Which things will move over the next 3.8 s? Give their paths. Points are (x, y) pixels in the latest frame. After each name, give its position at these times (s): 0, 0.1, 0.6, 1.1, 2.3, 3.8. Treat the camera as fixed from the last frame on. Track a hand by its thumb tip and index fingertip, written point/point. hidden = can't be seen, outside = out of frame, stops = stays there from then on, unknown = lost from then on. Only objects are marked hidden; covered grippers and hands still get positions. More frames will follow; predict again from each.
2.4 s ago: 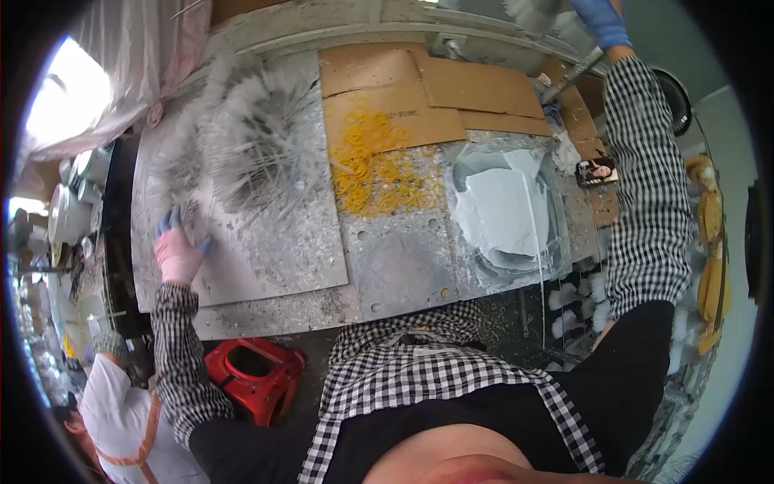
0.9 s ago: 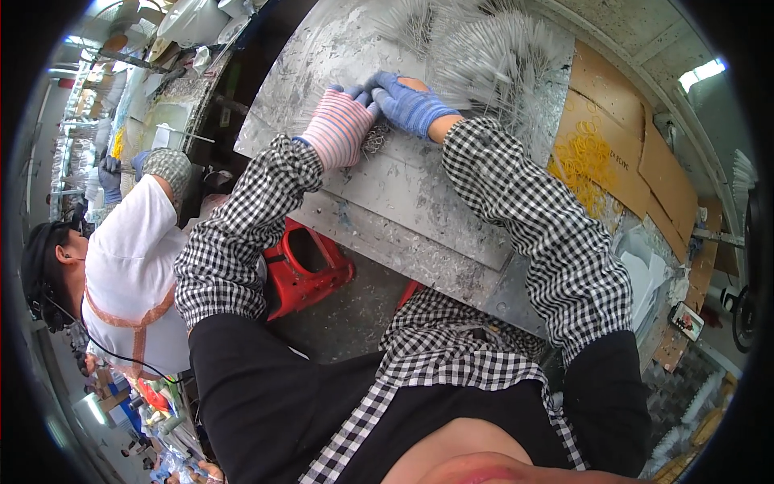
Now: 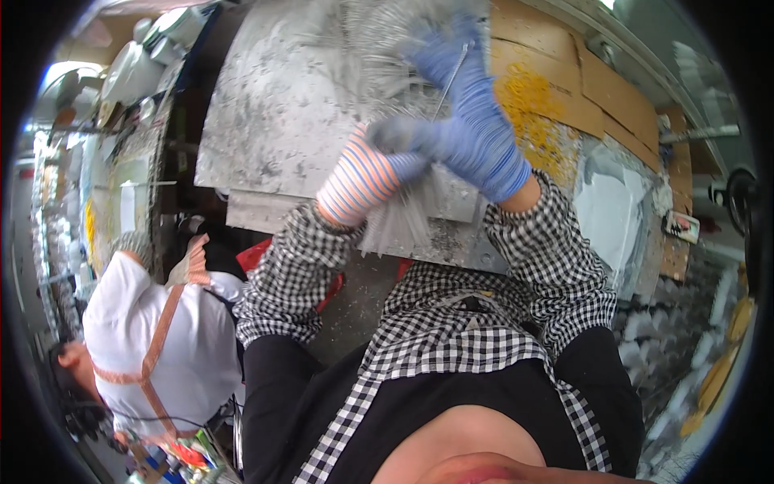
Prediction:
bundle of thin grey metal pins: (399, 200) (437, 220) (479, 288) (520, 327) (515, 216) (477, 274)
left hand: (406, 150)/(413, 128) (453, 185)/(463, 162) (476, 296)/(491, 270) (515, 310)/(536, 284) (525, 220)/(519, 186) (463, 308)/(464, 280)
right hand: (373, 126)/(446, 16) (407, 153)/(432, 68) (533, 194)/(497, 186) (490, 264)/(482, 241) (492, 268)/(546, 174) (461, 315)/(473, 273)

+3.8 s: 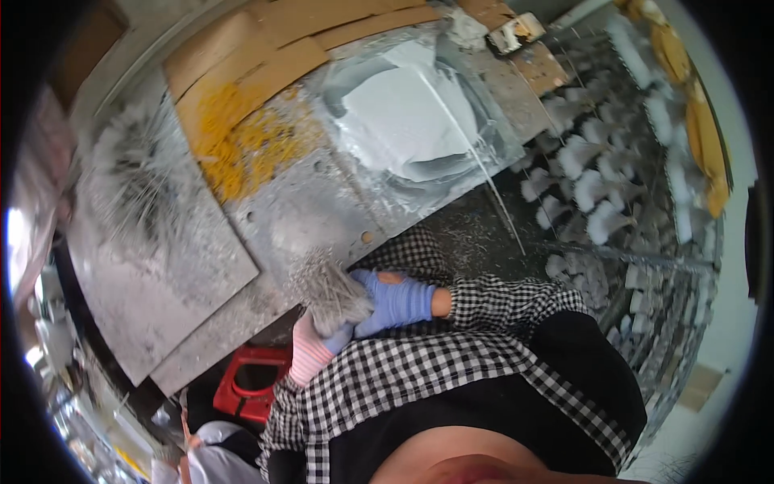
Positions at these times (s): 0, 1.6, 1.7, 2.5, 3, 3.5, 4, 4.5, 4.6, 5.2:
bundle of thin grey metal pins: (329, 290) (364, 244) (348, 254) (344, 295) (358, 324) (306, 269) (281, 232) (295, 236) (300, 242) hidden
left hand: (350, 324)/(338, 297) (285, 322)/(290, 335) (304, 322)/(307, 330) (384, 334)/(358, 304) (393, 336)/(380, 291) (332, 243)/(318, 226) (310, 224)/(291, 201) (322, 229)/(307, 212) (331, 227)/(316, 211) (251, 290)/(241, 253)
right hand: (357, 330)/(350, 278) (375, 287)/(367, 240) (366, 303)/(358, 251) (359, 328)/(348, 288) (376, 341)/(358, 320) (314, 274)/(299, 216) (316, 284)/(300, 279) (344, 224)/(341, 216) (348, 202)/(347, 195) (292, 347)/(261, 299)

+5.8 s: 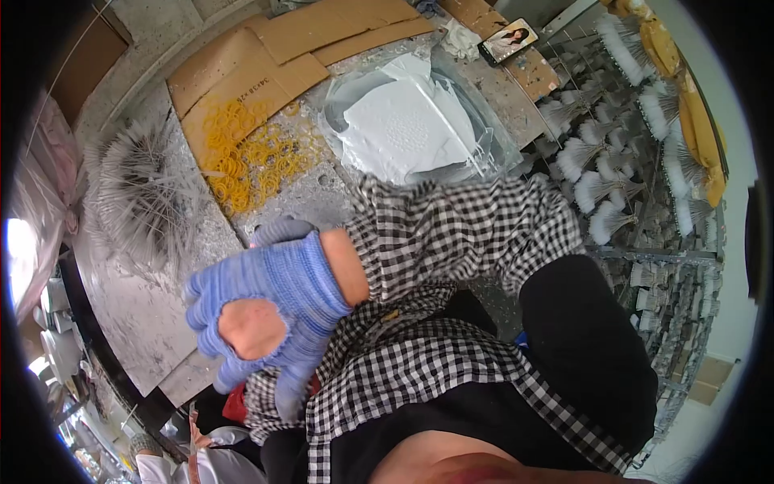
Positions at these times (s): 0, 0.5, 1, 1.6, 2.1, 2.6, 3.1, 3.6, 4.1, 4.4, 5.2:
bundle of thin grey metal pins: hidden (293, 260) (309, 273) (323, 305) (342, 296) (363, 303) (387, 251) (368, 297) (349, 293) (349, 307) (348, 325)
left hand: (282, 318)/(253, 286) (315, 257)/(286, 230) (326, 283)/(312, 256) (351, 313)/(329, 270) (362, 324)/(348, 306) (313, 349)/(303, 334) (312, 341)/(302, 334) (300, 333)/(289, 328) (351, 301)/(369, 292) (370, 335)/(372, 312) (364, 358)/(344, 286)
right hand: (290, 387)/(234, 352) (312, 292)/(278, 229) (326, 291)/(296, 234) (345, 326)/(318, 274) (359, 337)/(347, 298) (395, 318)/(373, 282) (386, 306)/(365, 290) (386, 313)/(369, 297) (357, 337)/(356, 281) (368, 353)/(349, 289) (373, 353)/(354, 335)

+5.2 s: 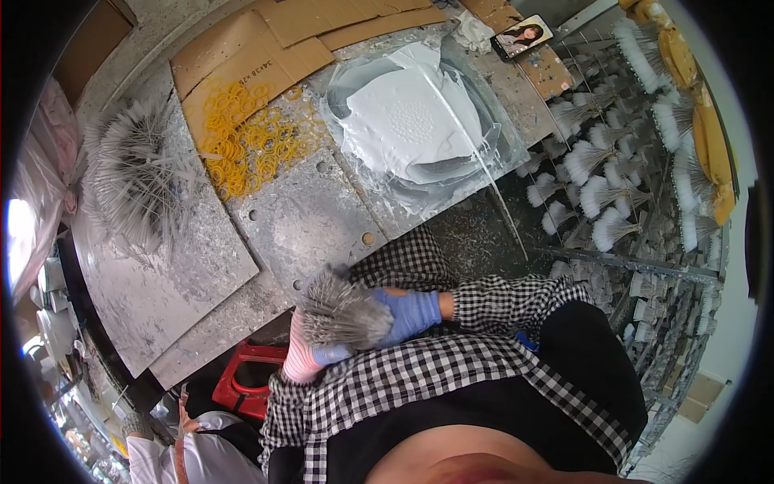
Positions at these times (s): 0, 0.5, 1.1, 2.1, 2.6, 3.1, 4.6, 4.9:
bundle of thin grey metal pins: (342, 315) (351, 343) (287, 273) (292, 249) (308, 202) hidden hidden hidden
left hand: (357, 351)/(341, 274) (379, 322)/(380, 292) (324, 266)/(299, 240) (320, 230)/(306, 229) (326, 196)/(311, 182) (307, 224)/(295, 208) (309, 220)/(303, 202) (308, 227)/(300, 209)
right hand: (366, 345)/(348, 325) (349, 318)/(300, 261) (309, 305)/(285, 218) (306, 270)/(290, 214) (224, 202)/(199, 136) (271, 363)/(245, 316) (292, 405)/(209, 380) (238, 366)/(184, 312)

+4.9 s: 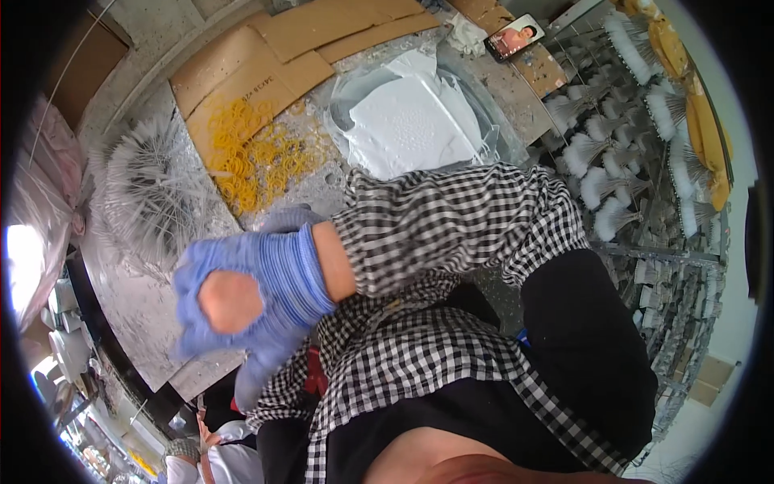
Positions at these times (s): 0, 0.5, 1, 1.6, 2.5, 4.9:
bundle of thin grey metal pins: hidden hidden (285, 280) (305, 274) (310, 264) (332, 308)
left hand: (316, 239)/(307, 222) (316, 251)/(303, 233) (323, 249)/(305, 237) (336, 270)/(312, 244) (343, 241)/(326, 227) (380, 331)/(317, 224)
right hand: (259, 374)/(205, 328) (272, 342)/(224, 301) (328, 300)/(274, 218) (329, 298)/(311, 208) (323, 269)/(304, 212) (374, 338)/(328, 300)

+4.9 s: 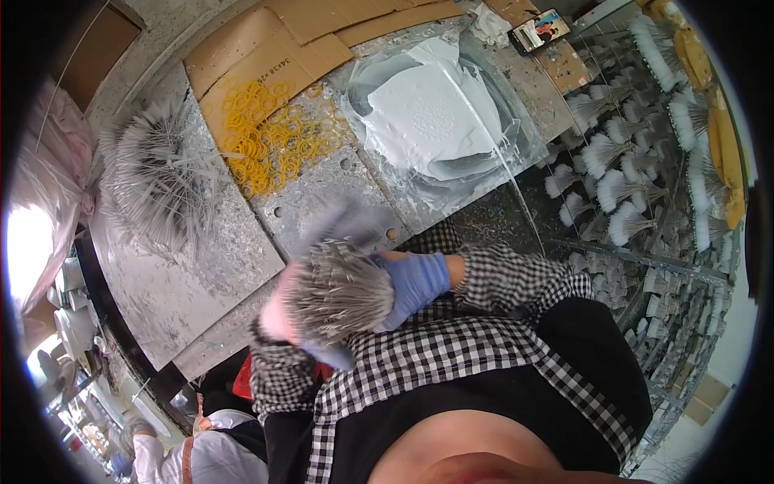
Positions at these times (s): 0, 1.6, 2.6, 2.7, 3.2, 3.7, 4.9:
bundle of thin grey metal pins: (339, 294) (337, 260) (302, 244) (283, 243) (275, 236) hidden hidden
yellow rubber band: hidden hidden hidden (281, 174) (312, 250) hidden hidden
left hand: (385, 322)/(327, 208) (349, 230)/(336, 220) (330, 227)/(321, 225) (313, 221)/(301, 220) (306, 225)/(289, 216) (367, 255)/(358, 231) (355, 234)/(331, 191)
right hand: (379, 327)/(335, 286) (314, 163)/(306, 154) (302, 155)/(309, 150) (296, 179)/(297, 169) (348, 272)/(330, 271) (330, 284)/(298, 217) (321, 284)/(279, 217)

